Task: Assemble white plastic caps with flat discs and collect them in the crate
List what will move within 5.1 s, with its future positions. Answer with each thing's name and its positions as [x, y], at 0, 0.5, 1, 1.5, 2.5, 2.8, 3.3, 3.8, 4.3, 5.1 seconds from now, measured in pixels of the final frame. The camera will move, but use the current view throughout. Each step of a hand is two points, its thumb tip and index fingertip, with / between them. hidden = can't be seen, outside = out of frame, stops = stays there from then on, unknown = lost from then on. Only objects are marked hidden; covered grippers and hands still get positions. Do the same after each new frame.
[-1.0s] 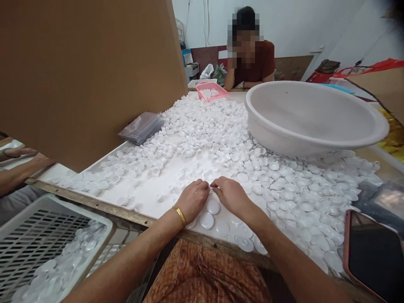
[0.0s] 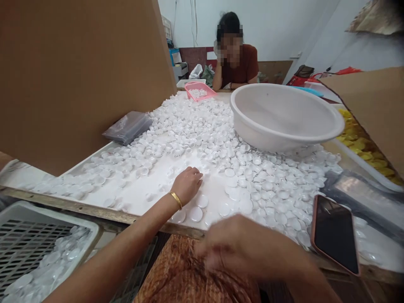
white plastic cap: hidden hidden hidden [210, 182] [208, 181] [208, 185] [209, 186] [206, 192] [201, 192] [191, 192]
left hand: [201, 180]/[203, 180] [199, 181]/[204, 179] [199, 185]/[203, 183] [202, 183]/[207, 182] [202, 185]/[207, 182] [203, 190]/[206, 189] [206, 201]/[203, 203] [201, 198]/[206, 196] [208, 185]/[212, 184] unknown
right hand: [216, 239]/[211, 227] [225, 207]/[221, 206] [222, 214]/[220, 205] [213, 178]/[213, 177] [207, 177]/[208, 176] [205, 178]/[209, 180] [207, 183]/[211, 179] [211, 185]/[208, 177] [232, 181]/[234, 182] [228, 178]/[227, 178]

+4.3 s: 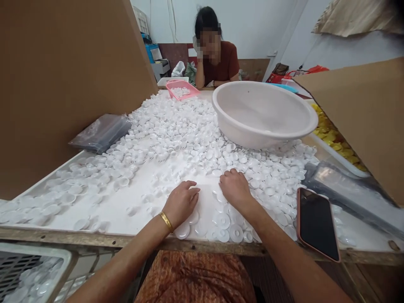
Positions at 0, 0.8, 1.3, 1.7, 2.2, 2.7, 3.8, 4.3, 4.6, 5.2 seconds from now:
white plastic cap: [188, 199] [178, 201] [178, 201] hidden hidden hidden hidden hidden hidden hidden
white plastic cap: hidden hidden [221, 175] [200, 179] [194, 184] [193, 184] [201, 195] stops
white plastic cap: hidden hidden hidden hidden hidden hidden hidden [205, 179] [192, 180] [192, 180]
right hand: [220, 184]/[221, 185] [215, 182]/[214, 181] [226, 170]/[221, 172] [205, 175]/[200, 173] [196, 179]/[194, 177] [193, 180]/[191, 178] [211, 191]/[212, 185] [203, 184]/[200, 170] [191, 185]/[187, 169] [193, 182]/[187, 169]

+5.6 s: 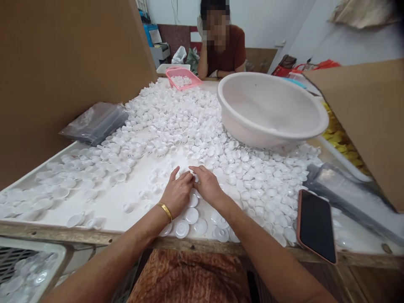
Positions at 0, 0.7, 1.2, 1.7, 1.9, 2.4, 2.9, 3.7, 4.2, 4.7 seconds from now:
white plastic cap: [194, 177] [193, 181] [191, 196] [191, 196] [191, 196] [191, 196] [191, 196] hidden hidden hidden
left hand: [186, 185]/[196, 183] [188, 187]/[196, 183] [184, 199]/[190, 194] [184, 181]/[194, 176] [183, 177]/[191, 172] [187, 182]/[195, 178] [190, 181]/[196, 178] [189, 187]/[198, 182] [189, 184]/[200, 178] [177, 182]/[185, 178]
right hand: [194, 181]/[188, 167] [196, 180]/[194, 183] [219, 183]/[220, 178] [201, 170]/[200, 167] [194, 173]/[194, 171] [195, 173]/[196, 173] [197, 172]/[195, 170] [206, 171]/[203, 168] [218, 176]/[217, 171] [217, 169]/[215, 165]

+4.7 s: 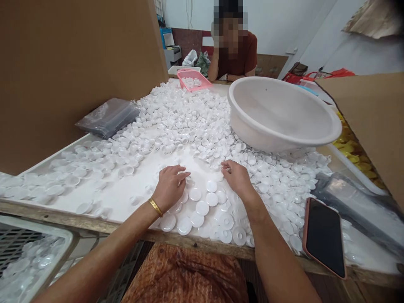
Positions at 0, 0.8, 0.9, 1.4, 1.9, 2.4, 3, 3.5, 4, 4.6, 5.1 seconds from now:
white plastic cap: [220, 173] [189, 179] [189, 179] [187, 178] [187, 178] [188, 179] [189, 179] hidden hidden hidden hidden
white plastic cap: hidden hidden hidden hidden hidden hidden hidden hidden [191, 177] [200, 175] [199, 175]
left hand: [183, 179]/[191, 176] [185, 177]/[188, 174] [185, 178]/[188, 174] [186, 178]/[187, 176] [184, 181]/[189, 174] [182, 185]/[190, 178] [184, 186]/[191, 179] [185, 182]/[192, 177] [186, 169]/[187, 170] [200, 174]/[202, 172] [198, 180]/[202, 177]
right hand: [223, 170]/[221, 165] [197, 178]/[191, 176] [195, 179]/[190, 179] [193, 184]/[187, 177] [194, 187]/[186, 177] [194, 185]/[187, 177] [192, 184]/[187, 177] [206, 174]/[200, 170] [197, 179]/[195, 174] [203, 174]/[200, 172] [203, 176]/[199, 175]

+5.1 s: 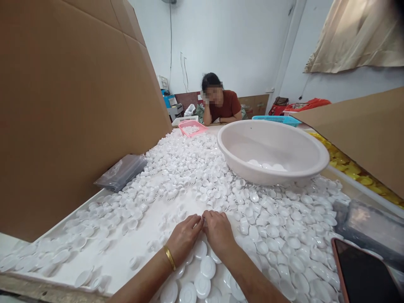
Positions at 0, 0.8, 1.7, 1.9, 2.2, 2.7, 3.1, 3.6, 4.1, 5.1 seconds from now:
white plastic cap: [203, 222] [202, 229] [200, 238] [200, 238] [200, 238] hidden hidden hidden hidden hidden
left hand: [201, 228]/[206, 224] [199, 237]/[207, 229] [184, 227]/[189, 223] [180, 217]/[183, 217] [192, 215]/[195, 216] [190, 214]/[192, 212] [191, 216]/[195, 217] [191, 217]/[197, 216] [190, 215]/[195, 215] [190, 228]/[196, 217]
right hand: [207, 222]/[203, 222] [206, 228]/[198, 222] [219, 213]/[221, 218] [210, 209]/[209, 213] [204, 214]/[198, 213] [199, 219]/[191, 215] [197, 219]/[192, 218] [198, 219]/[191, 217] [201, 218]/[190, 213] [192, 232]/[190, 216]

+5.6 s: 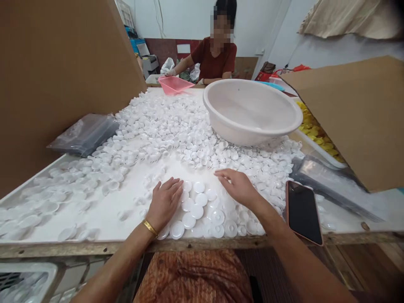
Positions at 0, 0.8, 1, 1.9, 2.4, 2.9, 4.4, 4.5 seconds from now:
left hand: [179, 189]/[185, 182] [169, 177]/[174, 172] [174, 181]/[179, 177] [173, 175]/[173, 178] [172, 173]/[174, 176] [176, 174]/[177, 177] [172, 172]/[173, 173] [171, 171]/[172, 172]
right hand: [216, 179]/[210, 174] [188, 174]/[186, 171] [189, 175]/[186, 172] [180, 181]/[177, 177] [181, 180]/[176, 172] [182, 180]/[178, 175] [180, 179]/[172, 174] [180, 178]/[172, 173]

